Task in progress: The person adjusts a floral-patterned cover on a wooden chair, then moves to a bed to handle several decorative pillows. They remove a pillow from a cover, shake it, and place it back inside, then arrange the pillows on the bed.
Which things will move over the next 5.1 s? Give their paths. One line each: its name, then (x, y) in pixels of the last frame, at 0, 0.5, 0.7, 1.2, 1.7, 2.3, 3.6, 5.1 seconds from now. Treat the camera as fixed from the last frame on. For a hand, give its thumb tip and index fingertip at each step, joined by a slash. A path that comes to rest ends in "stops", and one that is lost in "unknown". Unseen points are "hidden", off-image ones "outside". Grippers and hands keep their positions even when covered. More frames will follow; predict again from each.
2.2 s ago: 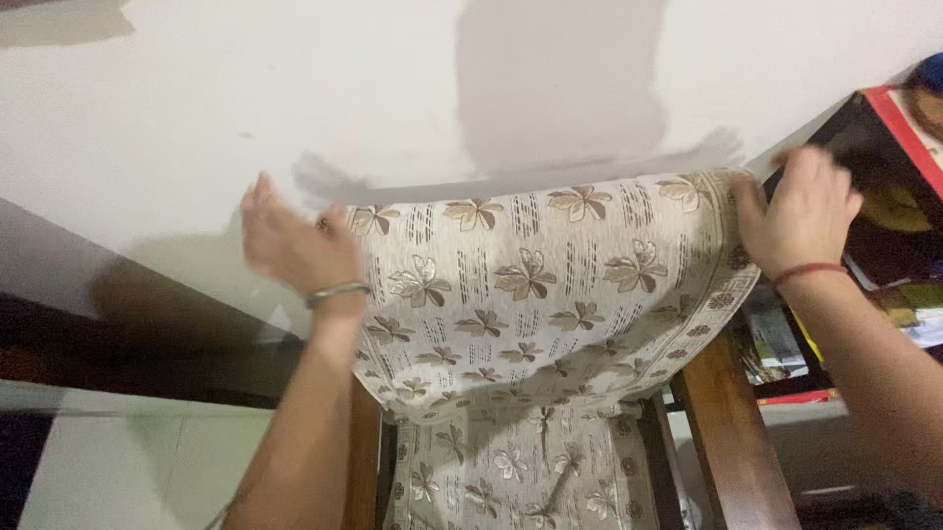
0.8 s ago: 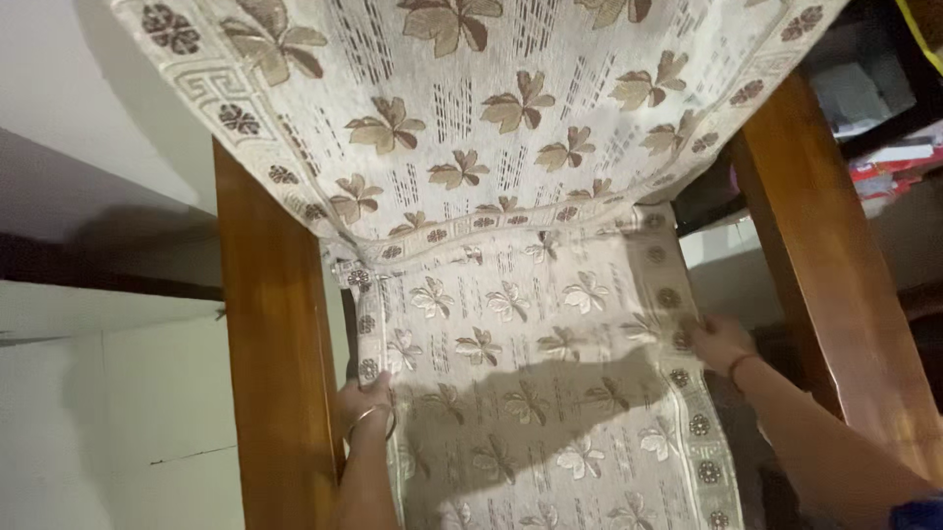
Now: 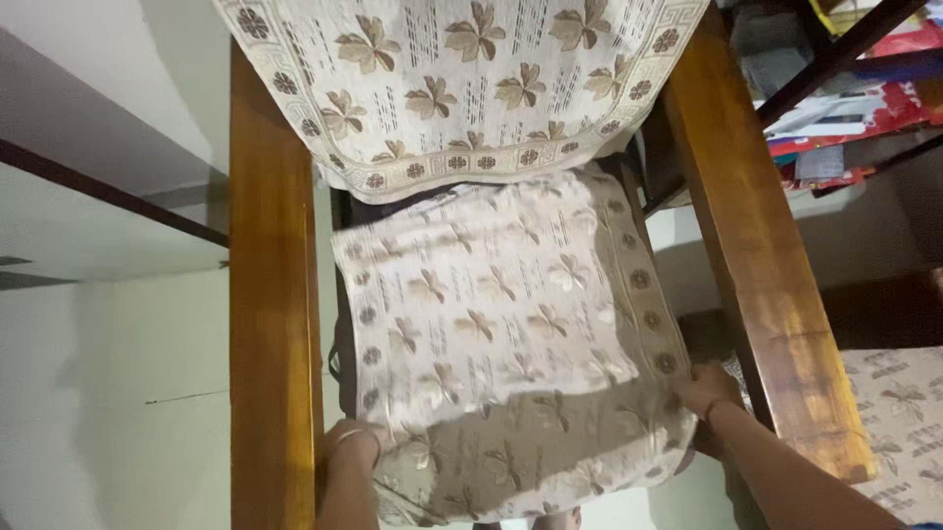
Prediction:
beige floral seat cover: (508, 346) (510, 330) (515, 318) (517, 331) (518, 318) (512, 313) (513, 317) (511, 328)
left hand: (383, 418)/(349, 420) (365, 286)/(337, 278) (372, 240)/(330, 231) (369, 210)/(357, 216) (354, 201)/(351, 209) (440, 246)/(400, 195) (472, 244)/(463, 221) (435, 425)/(361, 421)
right hand: (672, 386)/(684, 385) (642, 254)/(648, 247) (622, 203)/(632, 198) (609, 206)/(626, 193) (618, 177)/(628, 169) (558, 221)/(603, 205) (510, 212)/(522, 213) (611, 420)/(622, 375)

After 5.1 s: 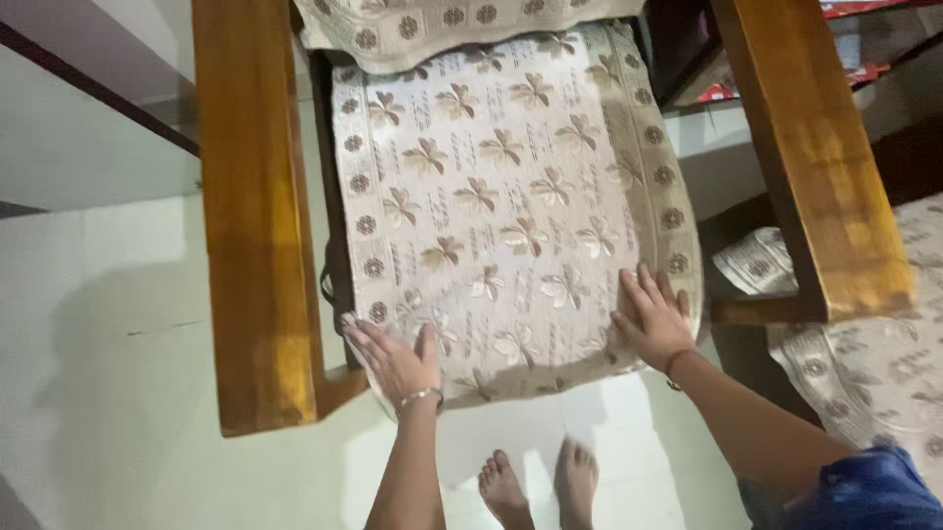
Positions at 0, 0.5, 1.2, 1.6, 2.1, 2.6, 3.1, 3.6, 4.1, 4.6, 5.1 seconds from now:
beige floral seat cover: (508, 221) (511, 227) (513, 227) (505, 231) (508, 226) (506, 223) (506, 225) (507, 202) (504, 217) (500, 224) (533, 244)
left hand: (431, 323)/(352, 319) (399, 364)/(379, 381) (413, 366)/(382, 337) (409, 398)/(380, 366) (516, 291)/(524, 234) (419, 273)/(369, 267) (489, 148)/(477, 106) (382, 146)/(332, 144) (461, 237)/(423, 213) (428, 303)/(363, 285) (371, 362)/(311, 296)
right hand: (613, 316)/(624, 271) (654, 329)/(691, 339) (680, 338)/(690, 340) (689, 340)/(713, 345) (536, 331)/(533, 277) (571, 279)/(643, 236) (491, 140)/(499, 100) (656, 144)/(688, 154) (566, 215)/(595, 182) (624, 301)/(665, 259) (729, 307)/(783, 233)

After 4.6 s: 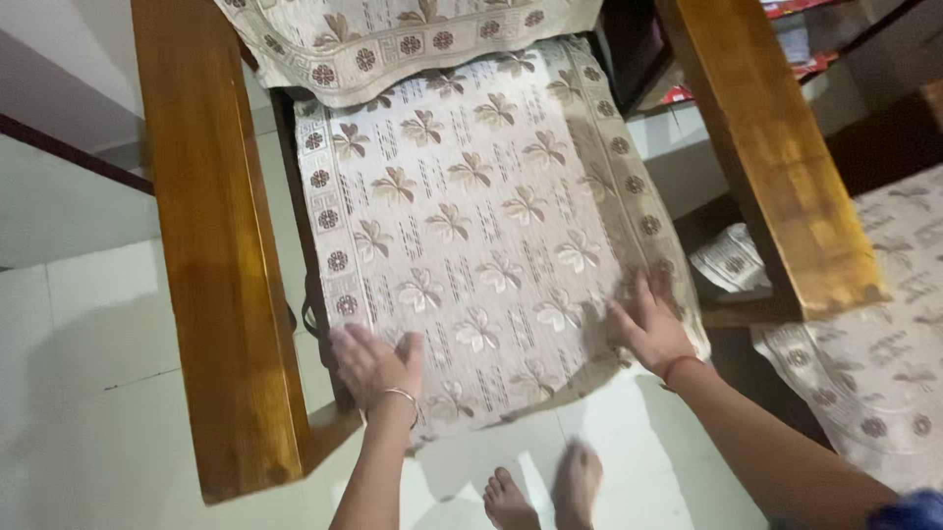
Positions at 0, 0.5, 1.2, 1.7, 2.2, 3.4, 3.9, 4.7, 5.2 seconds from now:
beige floral seat cover: (479, 243) (511, 264) (511, 264) (511, 264) (511, 264) hidden hidden hidden hidden
left hand: (413, 328)/(345, 317) (358, 399)/(290, 338) (300, 394)/(229, 316) (299, 387)/(227, 313) unknown
right hand: (608, 308)/(645, 262) (710, 308)/(755, 232) (740, 278)/(756, 223) (723, 304)/(741, 222) unknown

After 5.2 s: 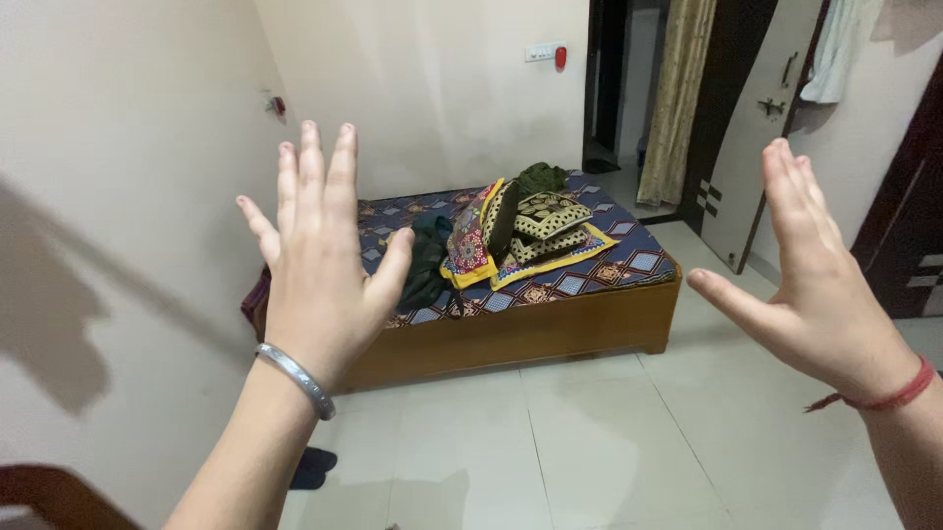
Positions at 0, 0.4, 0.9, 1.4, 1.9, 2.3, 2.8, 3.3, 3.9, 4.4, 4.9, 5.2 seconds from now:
brown and gold leaf-patterned cushion cover: (551, 213) (551, 213) (551, 213) (551, 213) (552, 225) (555, 227) (553, 200) (560, 181) (555, 195) (557, 189) (550, 203) (544, 209)
left hand: (407, 239)/(344, 132) (447, 138)/(421, 79) (517, 115)/(508, 84) (523, 155)/(522, 133) (513, 166)/(516, 147) (511, 170)/(513, 151) (513, 176)/(502, 158) (562, 175)/(535, 160) (545, 196)/(538, 199) (548, 198)/(540, 196) (537, 199)/(530, 200) (526, 205)/(519, 207)
right hand: (700, 287)/(771, 160) (631, 173)/(671, 97) (629, 146)/(657, 102) (588, 179)/(601, 167) (572, 239)/(600, 251) (567, 228)/(572, 250) (557, 191)/(559, 203) (555, 151)/(560, 159) (551, 177)/(548, 178) (551, 186)/(547, 187) (547, 181)/(548, 183) (554, 164)/(551, 165)

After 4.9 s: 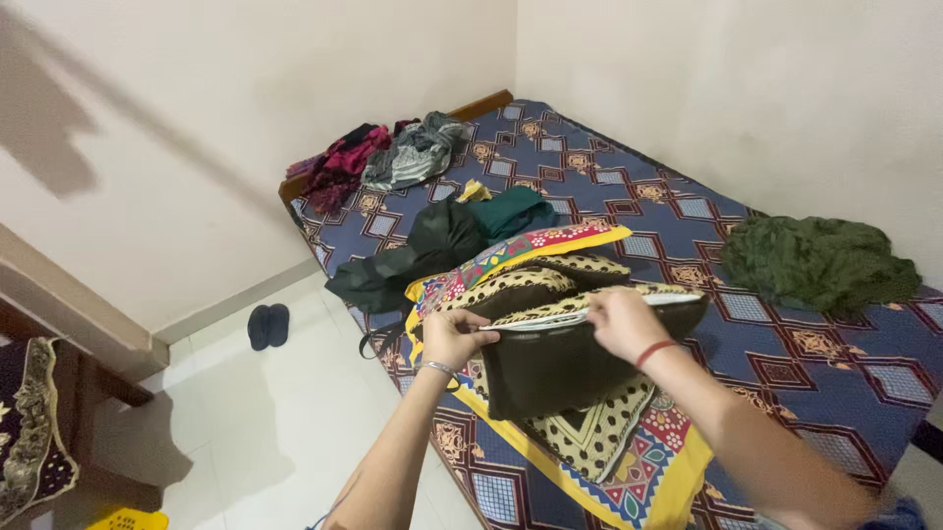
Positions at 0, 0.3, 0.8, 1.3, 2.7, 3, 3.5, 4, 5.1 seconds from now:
brown and gold leaf-patterned cushion cover: (582, 350) (570, 346) (569, 343) (561, 346) (567, 370) (549, 361) (546, 355) (540, 353) (544, 230)
white pillow with black leaf print: hidden (572, 302) (584, 294) (559, 316) (555, 330) (546, 318) (530, 311) (529, 311) (416, 198)
left hand: (494, 335)/(482, 323) (469, 325)/(457, 316) (532, 322)/(538, 315) (549, 377)/(545, 290) (501, 357)/(498, 344) (496, 329)/(473, 311) (590, 320)/(605, 276) (594, 318)/(598, 274) (454, 144)/(440, 133)
right hand: (593, 314)/(595, 319) (689, 287)/(683, 283) (661, 277)/(665, 278) (563, 320)/(550, 309) (626, 336)/(621, 314) (607, 326)/(602, 300) (662, 285)/(655, 277) (637, 292)/(637, 285) (723, 131)/(709, 143)

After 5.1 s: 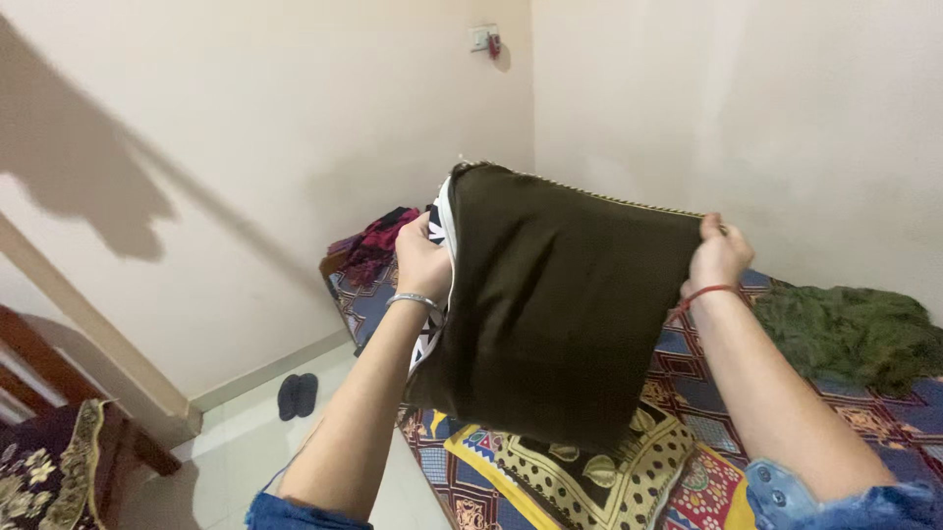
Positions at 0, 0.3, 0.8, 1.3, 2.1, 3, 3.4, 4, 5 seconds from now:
brown and gold leaf-patterned cushion cover: (557, 302) (543, 313) (488, 237) (576, 215) (625, 226) (646, 270) (647, 263) (532, 348) (519, 244)
white pillow with black leaf print: (438, 272) (413, 240) (339, 195) (406, 235) (503, 268) (461, 311) (449, 296) (467, 254) (674, 144)
left hand: (470, 228)/(459, 219) (417, 219)/(403, 222) (317, 137)/(317, 141) (358, 205)/(394, 200) (544, 276)/(519, 202) (375, 282)/(379, 262) (332, 278)/(338, 261) (412, 154)/(422, 146) (423, 184)/(425, 177)
right hand: (714, 212)/(704, 222) (735, 214)/(734, 242) (667, 287)/(603, 287) (732, 132)/(678, 129) (748, 118)/(731, 122) (819, 162)/(815, 169) (843, 176)/(822, 178) (558, 241)/(598, 144) (756, 196)/(734, 177)

